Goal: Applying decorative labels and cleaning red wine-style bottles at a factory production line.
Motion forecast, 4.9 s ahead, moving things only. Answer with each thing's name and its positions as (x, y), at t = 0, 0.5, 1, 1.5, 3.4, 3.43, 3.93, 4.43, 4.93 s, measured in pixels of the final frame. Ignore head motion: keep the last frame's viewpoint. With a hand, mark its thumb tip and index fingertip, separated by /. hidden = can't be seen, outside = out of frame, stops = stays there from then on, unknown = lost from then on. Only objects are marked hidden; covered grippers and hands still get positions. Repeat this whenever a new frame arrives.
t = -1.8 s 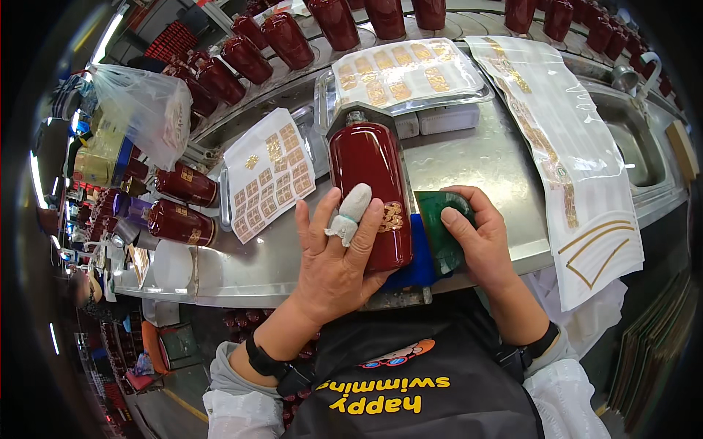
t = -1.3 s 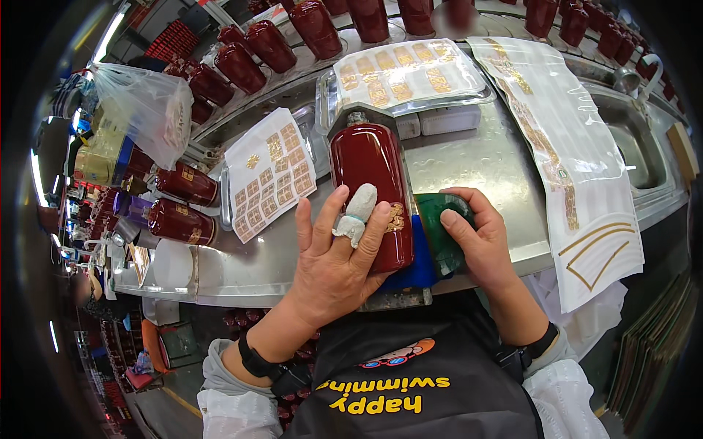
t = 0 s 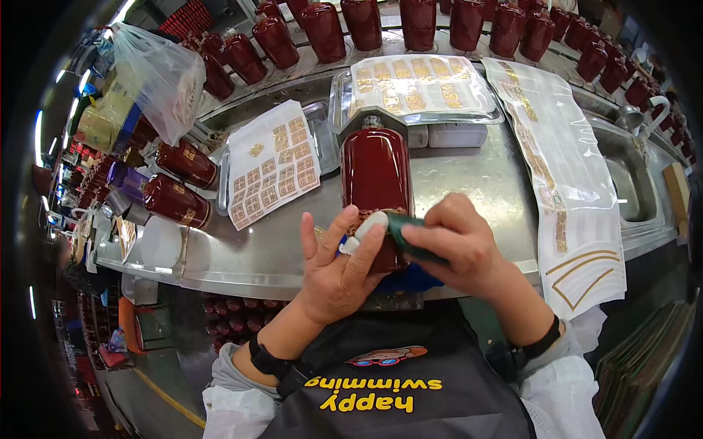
green squeegee: (411, 236) (426, 223) (415, 261) (410, 291) (388, 226) (382, 256) (392, 287) (384, 288) (399, 228)
left hand: (384, 264)/(379, 224) (375, 269)/(357, 238) (372, 270)/(350, 226) (372, 271)/(344, 225) (384, 268)/(346, 213) (385, 269)/(347, 215) (392, 267)/(349, 212) stops
right hand: (422, 250)/(418, 231) (425, 235)/(422, 213) (415, 258)/(404, 232) (420, 275)/(402, 253) (404, 270)/(382, 248) (402, 278)/(379, 257) (396, 296)/(381, 277) (395, 298)/(366, 275) (399, 209)/(400, 184)

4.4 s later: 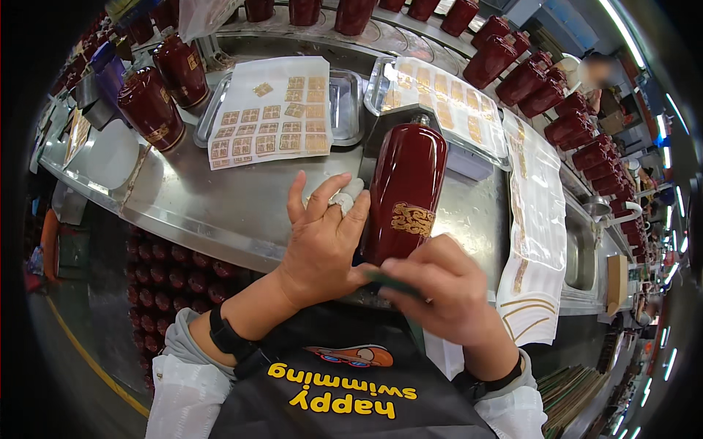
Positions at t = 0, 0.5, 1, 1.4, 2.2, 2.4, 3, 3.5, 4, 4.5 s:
dark red bottle with gold decals: (405, 190) (407, 188) (407, 190) (404, 191) (386, 182) (384, 182) (383, 182) (405, 196) stops
green squeegee: (395, 284) (422, 230) (436, 241) (421, 252) hidden hidden hidden hidden hidden hidden
thin gold strip decal: (528, 301) (528, 301) (528, 301) (528, 301) (523, 298) (518, 298) (520, 296) (430, 290) (409, 269) (390, 260)
left hand: (388, 266)/(360, 196) (393, 263)/(367, 192) (393, 265)/(389, 188) (383, 264)/(386, 202) (358, 244)/(339, 176) (355, 244)/(339, 177) (357, 248)/(333, 180) (371, 260)/(376, 210) (393, 296)/(402, 227) (368, 257)/(360, 252)
right hand: (396, 296)/(388, 268) (430, 213)/(437, 190) (445, 226)/(444, 210) (429, 237)/(430, 224) (520, 322)/(522, 304) (519, 312)/(519, 297) (522, 299)/(525, 298) (440, 283)/(443, 281) (426, 270)/(433, 265) (411, 270)/(422, 265)

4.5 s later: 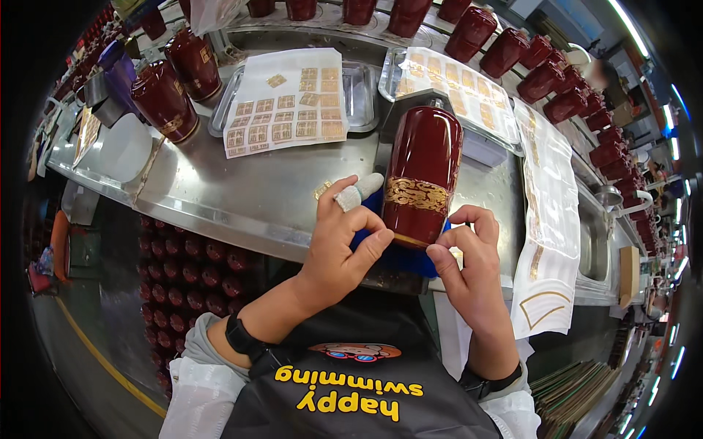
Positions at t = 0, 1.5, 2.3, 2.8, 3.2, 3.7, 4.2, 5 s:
left hand: (387, 237)/(379, 234) (387, 226)/(372, 205) (401, 233)/(377, 199) (397, 231)/(373, 198) (387, 234)/(369, 204) (377, 260)/(390, 259) (380, 237)/(375, 219) (394, 232)/(375, 208)

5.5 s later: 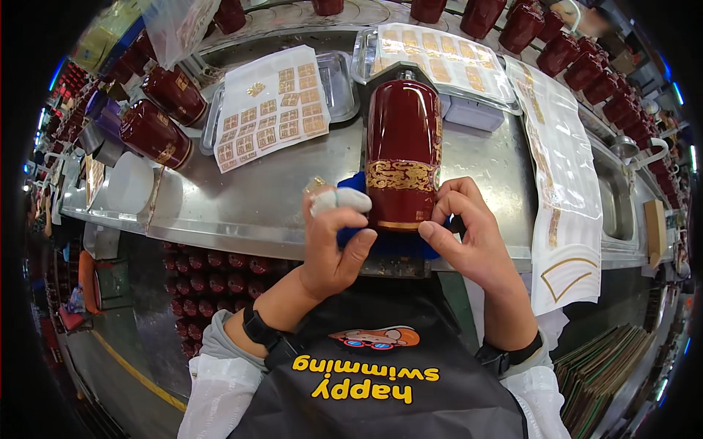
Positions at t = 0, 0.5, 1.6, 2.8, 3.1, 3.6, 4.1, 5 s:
thin gold strip decal: (400, 225) (411, 227) (421, 227) (425, 226) (424, 228) (425, 226) (424, 226) (417, 226)
left hand: (374, 231)/(361, 213) (376, 250)/(386, 253) (385, 244)/(398, 251) (385, 248)/(395, 251) (386, 245)/(400, 247) (387, 245)/(399, 253) (384, 246)/(399, 249) (377, 249)/(390, 252)
right hand: (423, 231)/(438, 225) (429, 233)/(439, 230) (439, 239)/(443, 232) (444, 240)/(451, 236) (444, 238)/(450, 234) (445, 236)/(451, 234) (444, 239)/(453, 235) (440, 235)/(447, 234)

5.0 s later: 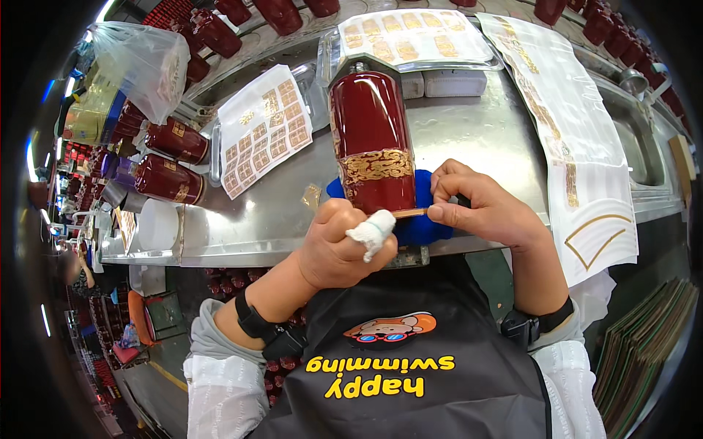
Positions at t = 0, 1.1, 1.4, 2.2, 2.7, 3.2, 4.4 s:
thin gold strip decal: (409, 213) (408, 211) (402, 212) (406, 211) (403, 212) (399, 213) (392, 210)
left hand: (376, 243)/(385, 244) (379, 242)/(391, 243) (379, 240)/(387, 237) (382, 237)/(395, 237) (385, 235)/(393, 231) (371, 243)/(380, 240) (372, 233)/(377, 220)
right hand: (432, 217)/(444, 214) (427, 214)/(443, 212) (425, 217)/(441, 212) (422, 214)/(439, 209) (419, 214)/(432, 211) (419, 216)/(431, 212) (449, 191)/(447, 174)

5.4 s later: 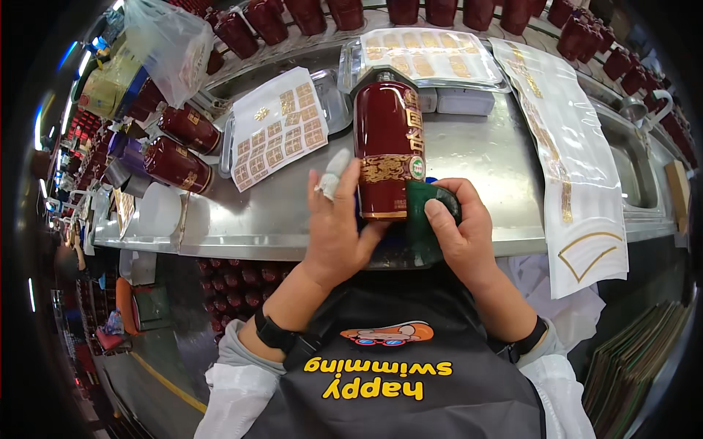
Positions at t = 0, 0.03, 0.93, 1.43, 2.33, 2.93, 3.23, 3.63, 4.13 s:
green squeegee: (428, 219) (430, 219) (430, 218) (462, 223) hidden hidden hidden hidden hidden
small square gold decal: hidden hidden hidden hidden hidden (271, 92) (272, 87) (275, 89) (279, 60)
left hand: (393, 223)/(363, 160) (397, 222)/(367, 157) (397, 221)/(360, 151) (399, 230)/(355, 158) (280, 98)/(269, 84) (260, 77)/(258, 80) (270, 88)/(266, 75) (269, 89)/(269, 80) (272, 64)/(270, 64)
right hand: (430, 202)/(434, 189) (431, 202)/(435, 189) (431, 201)/(434, 189) (464, 209)/(467, 192) (520, 93)/(501, 82) (517, 109)/(498, 93) (510, 127)/(491, 110) (530, 148)/(517, 130) (501, 125)/(484, 104)

